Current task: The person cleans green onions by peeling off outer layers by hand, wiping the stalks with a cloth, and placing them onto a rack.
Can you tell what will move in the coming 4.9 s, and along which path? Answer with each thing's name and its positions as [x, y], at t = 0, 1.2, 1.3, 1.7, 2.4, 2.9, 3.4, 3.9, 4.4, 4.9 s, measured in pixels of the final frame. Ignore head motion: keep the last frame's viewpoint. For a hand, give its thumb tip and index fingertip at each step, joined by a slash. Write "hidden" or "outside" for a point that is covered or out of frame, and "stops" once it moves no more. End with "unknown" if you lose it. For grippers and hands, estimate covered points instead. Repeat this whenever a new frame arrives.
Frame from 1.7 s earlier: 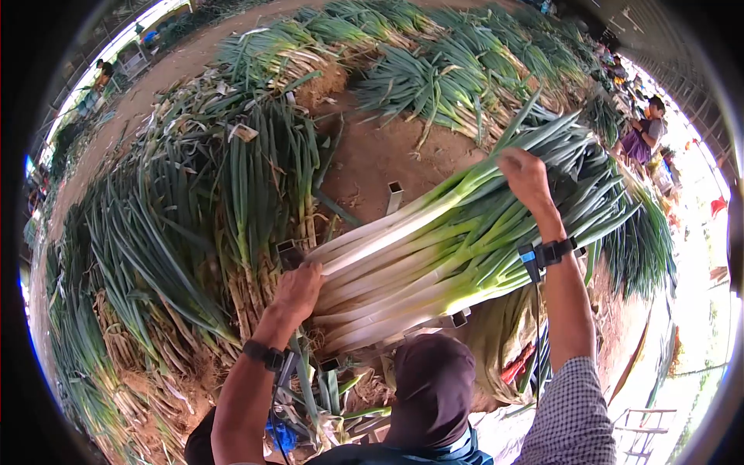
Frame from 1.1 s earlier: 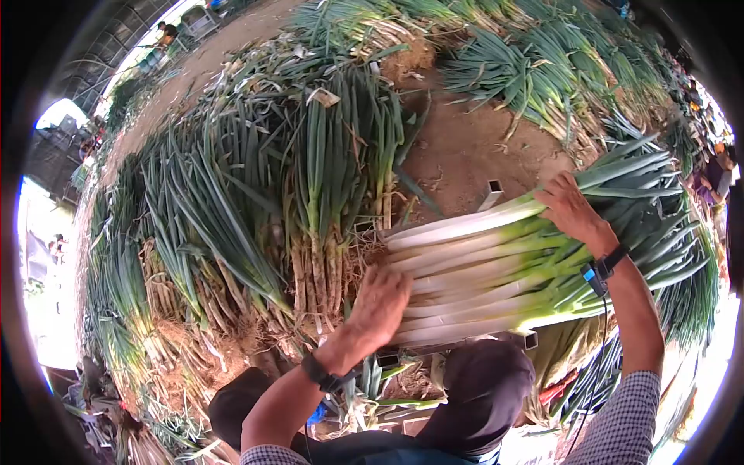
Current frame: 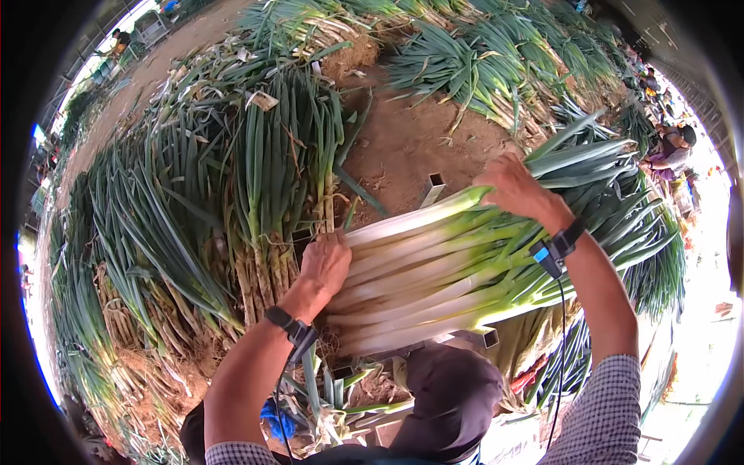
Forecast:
peeled green onion: [474, 195] [452, 203] stops
large green onion with curved stalk: [212, 307] [212, 307] [212, 307] [212, 307] [222, 309] [204, 319] [169, 376] [185, 361] [177, 380] [211, 386]
left hand: [337, 250]/[336, 239] [340, 258]/[343, 248] [319, 275]/[322, 252] [228, 368]/[231, 363] [256, 334]/[255, 334] [232, 341]/[234, 341] [210, 397]/[211, 386] [204, 385]/[216, 373] [190, 397]/[211, 391] [220, 394]/[230, 386]
right hand: [488, 203]/[483, 185] [470, 211]/[453, 189] [471, 206]/[459, 181] [371, 303]/[370, 257] [272, 411]/[255, 397] [269, 409]/[271, 404] [208, 388]/[217, 376] [208, 382]/[212, 373] [259, 402]/[270, 392] [186, 396]/[191, 377]

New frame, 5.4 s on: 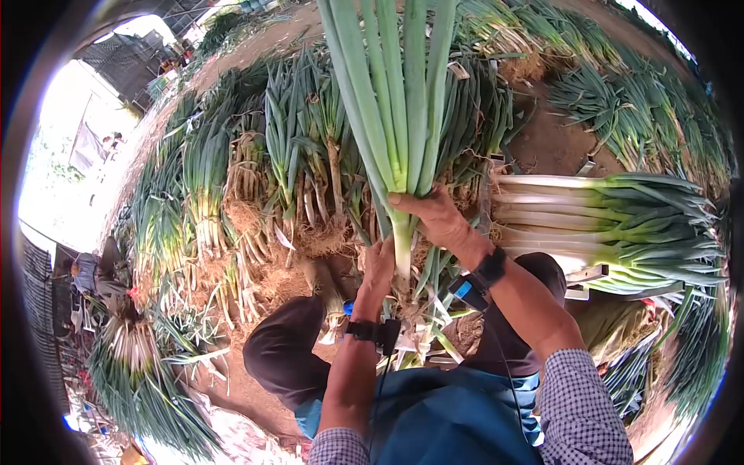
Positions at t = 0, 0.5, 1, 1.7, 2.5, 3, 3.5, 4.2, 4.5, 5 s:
large green onion with curved stalk: [402, 209] [445, 162] [411, 170] [396, 187] [435, 185] [439, 195] [457, 183] [514, 147] [505, 132] [480, 147]
left hand: [388, 237]/[399, 249] [376, 314]/[371, 321] [405, 248]/[408, 255] [409, 251]/[403, 244] [428, 228]/[420, 218] [408, 216]/[423, 222] [412, 208]/[427, 198] [382, 309]/[362, 283] [431, 280]/[431, 270] [439, 235]/[425, 210]
right hand: [392, 202]/[387, 185] [448, 138]/[445, 130] [403, 172]/[406, 161] [378, 203]/[388, 190] [422, 169]/[427, 165] [476, 149]/[414, 157] [470, 151]/[451, 129] [536, 105]/[519, 117] [544, 104]/[498, 98] [468, 145]/[468, 144]

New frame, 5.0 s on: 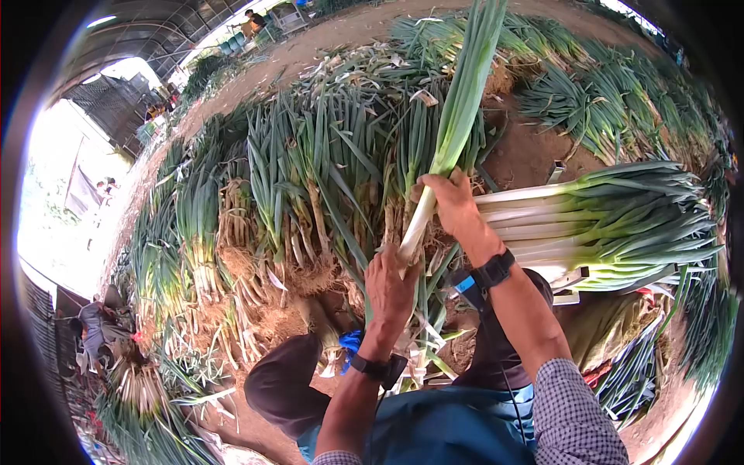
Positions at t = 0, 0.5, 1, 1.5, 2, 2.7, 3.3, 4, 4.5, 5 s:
large green onion with curved stalk: [437, 177] [421, 182] [423, 181] [445, 185] [450, 180] [468, 163] [485, 152] [519, 140] [531, 169] [506, 199]
left hand: [410, 264]/[393, 244] [413, 260]/[410, 253] [404, 262]/[398, 265] [363, 270]/[368, 273] [379, 320]/[365, 303] [389, 346]/[388, 349] [390, 269]/[388, 249] [372, 318]/[351, 292] [406, 311]/[400, 300] [466, 262]/[446, 233]
right hand: [425, 177]/[426, 175] [422, 185]/[419, 174] [422, 187]/[418, 178] [428, 171]/[436, 173] [434, 161]/[439, 167] [449, 153]/[453, 166] [475, 138]/[474, 153] [502, 132]/[497, 132] [559, 134]/[533, 126] [538, 159]/[521, 157]

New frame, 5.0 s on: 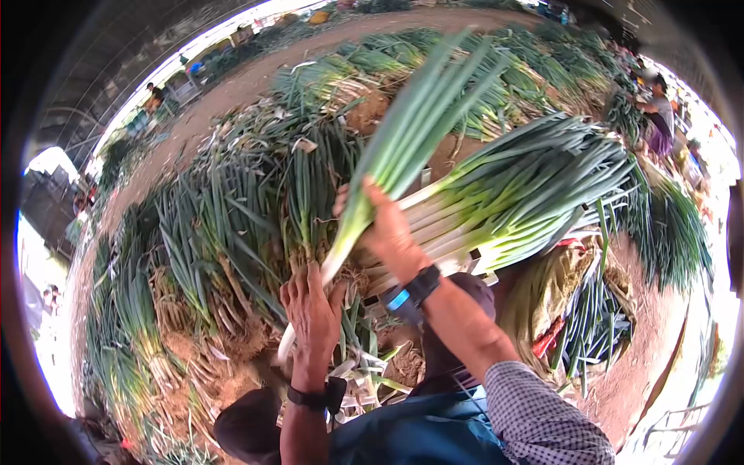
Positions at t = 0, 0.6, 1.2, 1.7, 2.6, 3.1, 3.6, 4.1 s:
large green onion with curved stalk: [353, 221] [416, 204] [490, 228] [482, 233] [628, 230] [579, 315] [588, 288] [588, 288]
left hand: [338, 287]/[313, 268] [325, 320]/[317, 309] [405, 284]/[399, 275] [401, 282]/[395, 273] [503, 278]/[502, 258] [540, 364]/[552, 343] [286, 314]/[281, 305] [268, 304]/[253, 311]
right hand: [366, 176]/[354, 180] [469, 138]/[459, 129] [533, 206]/[534, 186] [505, 233]/[493, 212] [637, 226]/[629, 208] [570, 339]/[573, 329] [608, 249]/[609, 244] [312, 267]/[312, 263]

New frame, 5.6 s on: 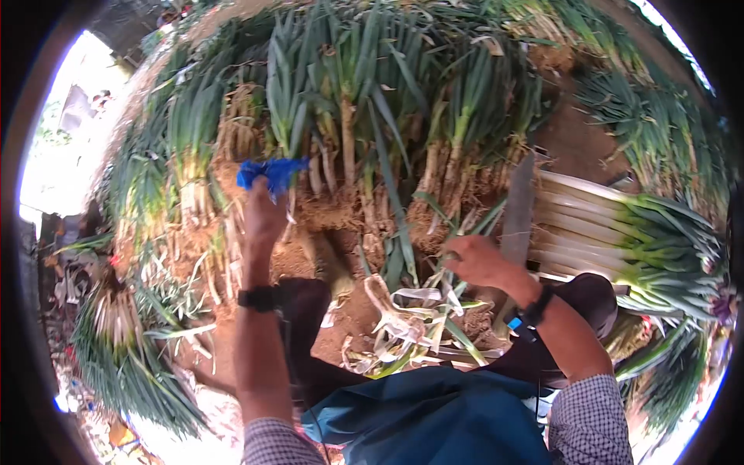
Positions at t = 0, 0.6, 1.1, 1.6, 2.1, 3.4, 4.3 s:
blue cloth: [267, 173] [261, 192] stops
bunch of onion leaves and peels: [413, 314] [413, 314] [406, 310] [424, 310] [416, 319] [405, 283] [473, 186]
left hand: [289, 198]/[269, 185] [370, 313]/[363, 309] [378, 304]/[366, 309] [391, 311]/[378, 313] [385, 354]/[378, 343] [415, 304]/[412, 303] [299, 254]/[291, 232]
right hand: [446, 263]/[446, 254] [413, 194]/[428, 186] [392, 246]/[408, 248] [453, 255]/[464, 257] [466, 250]/[482, 241] [407, 299]/[413, 285] [481, 239]/[467, 216]

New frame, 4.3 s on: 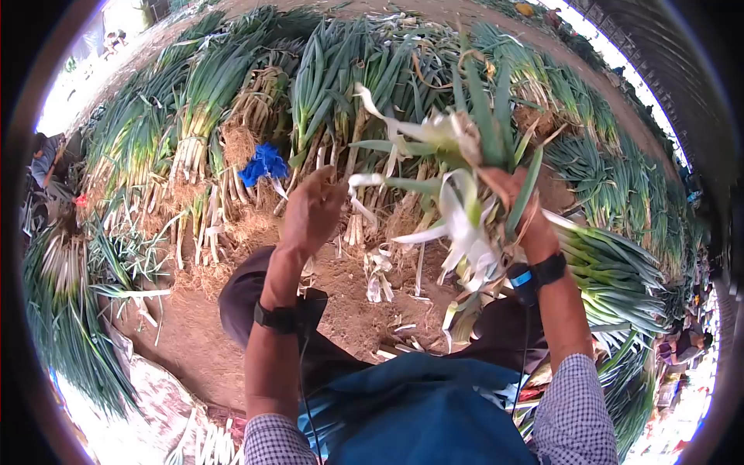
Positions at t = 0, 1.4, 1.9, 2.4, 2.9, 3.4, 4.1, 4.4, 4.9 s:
small handful of onion scraps: hidden [368, 286] [370, 325] [397, 273] [409, 278] [406, 328] [403, 336] [400, 329] [385, 314]
left hand: [340, 189]/[331, 175] [287, 187]/[281, 175] [276, 178]/[274, 167] [244, 312]/[237, 311] [275, 319]/[270, 317] [294, 335]/[289, 331] [356, 342]/[351, 339] [356, 332]/[353, 331] [378, 330]/[385, 329]
right hand: [485, 199]/[476, 185] [386, 276]/[377, 258] [371, 340]/[371, 338] [407, 285]/[408, 281] [414, 287]/[421, 282] [419, 340]/[419, 336] [417, 344]/[417, 343] [405, 342]/[407, 339] [379, 329]/[375, 321]

